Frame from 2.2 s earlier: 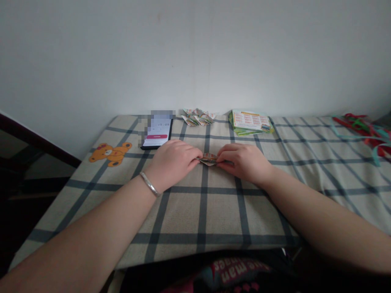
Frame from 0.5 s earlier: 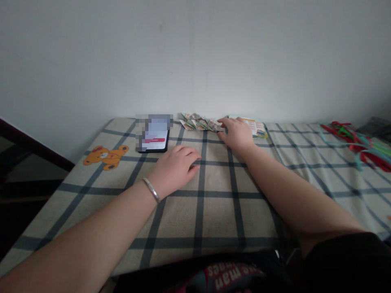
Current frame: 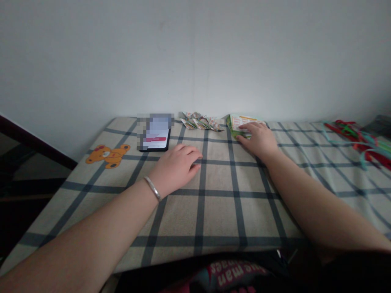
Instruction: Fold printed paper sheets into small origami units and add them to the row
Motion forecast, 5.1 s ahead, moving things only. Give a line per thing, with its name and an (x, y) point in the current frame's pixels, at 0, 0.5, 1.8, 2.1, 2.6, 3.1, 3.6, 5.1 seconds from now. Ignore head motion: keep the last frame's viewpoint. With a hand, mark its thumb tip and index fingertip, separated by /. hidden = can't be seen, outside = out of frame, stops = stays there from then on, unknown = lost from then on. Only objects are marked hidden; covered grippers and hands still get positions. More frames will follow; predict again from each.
green and white printed paper sheet: (247, 123) (247, 123) (244, 123) (245, 123) (246, 124) (239, 126) (227, 153) (217, 164)
left hand: (199, 165)/(202, 158) (199, 165)/(202, 158) (199, 166)/(202, 158) (199, 166)/(202, 158) (199, 166)/(203, 158) (200, 166)/(202, 156) (198, 163)/(205, 143) (206, 172)/(208, 166)
right hand: (238, 136)/(239, 128) (240, 133)/(238, 131) (233, 128)/(235, 128) (235, 126)/(238, 129) (235, 127)/(236, 130) (240, 132)/(240, 134) (225, 166)/(222, 165) (227, 180)/(226, 182)

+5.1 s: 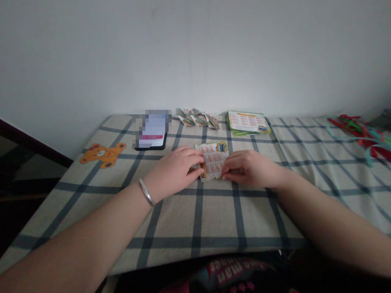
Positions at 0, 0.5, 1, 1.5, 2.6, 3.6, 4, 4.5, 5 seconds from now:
green and white printed paper sheet: (213, 161) (222, 179) (222, 174) (221, 171) (221, 170) (220, 170) (220, 168) (215, 163) (217, 158)
left hand: (203, 170)/(206, 164) (203, 171)/(206, 165) (203, 167)/(209, 163) (197, 167)/(210, 158) (196, 170)/(210, 169) (199, 172)/(210, 170) (200, 161)/(208, 152) (205, 159)/(207, 153) (204, 152)/(203, 160)
right hand: (225, 178)/(225, 180) (235, 195)/(234, 199) (226, 167)/(225, 169) (223, 162)/(223, 163) (222, 158)/(221, 159) (221, 160)/(223, 161) (222, 158)/(224, 158) (220, 155)/(222, 155) (224, 150)/(218, 147)

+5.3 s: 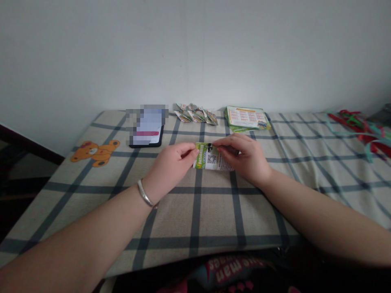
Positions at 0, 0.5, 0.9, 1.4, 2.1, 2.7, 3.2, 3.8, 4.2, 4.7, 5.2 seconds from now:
green and white printed paper sheet: (214, 157) (213, 161) (207, 155) (206, 152) (209, 158) (207, 162) stops
left hand: (200, 151)/(196, 162) (202, 153)/(205, 143) (193, 146)/(198, 139) (190, 142)/(195, 135) (196, 151)/(197, 148) (196, 155)/(196, 154) (194, 155)/(196, 152) (197, 160)/(197, 160) (199, 167)/(197, 160) (200, 170)/(198, 161) (194, 172)/(195, 160)
right hand: (221, 149)/(214, 146) (217, 151)/(213, 147) (217, 150)/(218, 143) (221, 149)/(216, 138) (222, 147)/(220, 145) (219, 152)/(217, 153) (219, 152)/(216, 151) (216, 157)/(212, 155) (212, 162)/(213, 156) (209, 168)/(214, 157) (208, 169)/(213, 156)

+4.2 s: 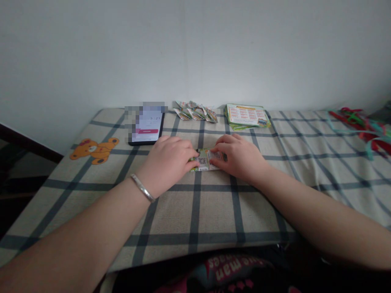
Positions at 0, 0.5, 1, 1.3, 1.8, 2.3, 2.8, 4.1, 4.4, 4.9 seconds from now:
left hand: (198, 164)/(196, 157) (199, 167)/(197, 158) (194, 169)/(195, 157) (193, 170)/(196, 156) (197, 171)/(204, 173) (197, 172)/(203, 175) (196, 174)/(201, 176) (185, 170)/(191, 178) (182, 168)/(187, 179) (180, 168)/(184, 180)
right hand: (211, 159)/(212, 154) (208, 165)/(213, 155) (208, 166)/(212, 153) (209, 168)/(211, 153) (208, 170)/(206, 156) (209, 171)/(204, 172) (210, 174)/(206, 177) (234, 172)/(227, 178) (238, 171)/(229, 178) (238, 170)/(234, 178)

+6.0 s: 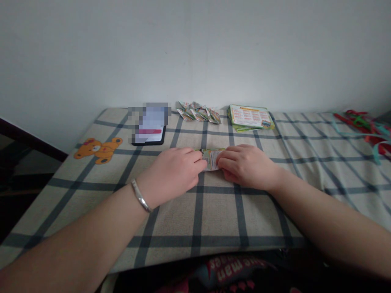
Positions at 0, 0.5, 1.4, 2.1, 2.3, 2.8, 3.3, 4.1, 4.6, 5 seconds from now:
green and white printed paper sheet: (211, 160) (211, 160) (218, 165) (217, 164) (216, 163) (217, 163) (217, 165) (217, 165) (221, 163) (220, 163)
left hand: (197, 173)/(197, 172) (201, 167)/(199, 169) (198, 173)/(201, 173) (197, 170)/(196, 168) (198, 169)/(196, 167) (203, 170)/(206, 164) (201, 168)/(207, 166) (198, 172)/(208, 168) (195, 173)/(209, 173) (191, 176)/(213, 176)
right hand: (223, 170)/(222, 169) (220, 170)/(219, 166) (226, 179)/(222, 180) (231, 178)/(227, 181) (233, 175)/(228, 177) (228, 172)/(222, 175) (217, 160)/(212, 159) (215, 157)/(215, 156) (227, 172)/(224, 169) (228, 169)/(223, 167)

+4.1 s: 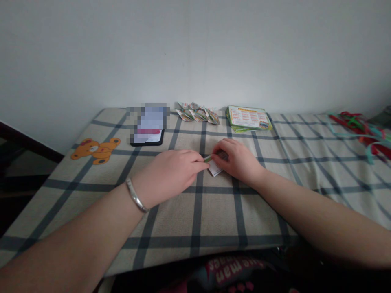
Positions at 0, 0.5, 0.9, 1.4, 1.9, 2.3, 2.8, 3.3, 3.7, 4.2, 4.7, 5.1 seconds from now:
left hand: (197, 172)/(208, 168) (194, 174)/(208, 173) (190, 176)/(212, 176) (189, 178)/(210, 176) (195, 170)/(205, 166) (194, 166)/(203, 162) (193, 170)/(206, 167) (195, 171)/(207, 167) (198, 172)/(210, 165) stops
right hand: (214, 157)/(214, 156) (226, 172)/(223, 169) (227, 169)/(222, 167) (220, 158)/(223, 158) (220, 157)/(223, 158) (219, 158)/(223, 158) (219, 157)/(221, 157) (219, 157)/(220, 156) (220, 156)/(217, 151) (220, 158)/(216, 152) (223, 165)/(224, 159) (221, 166)/(220, 156)

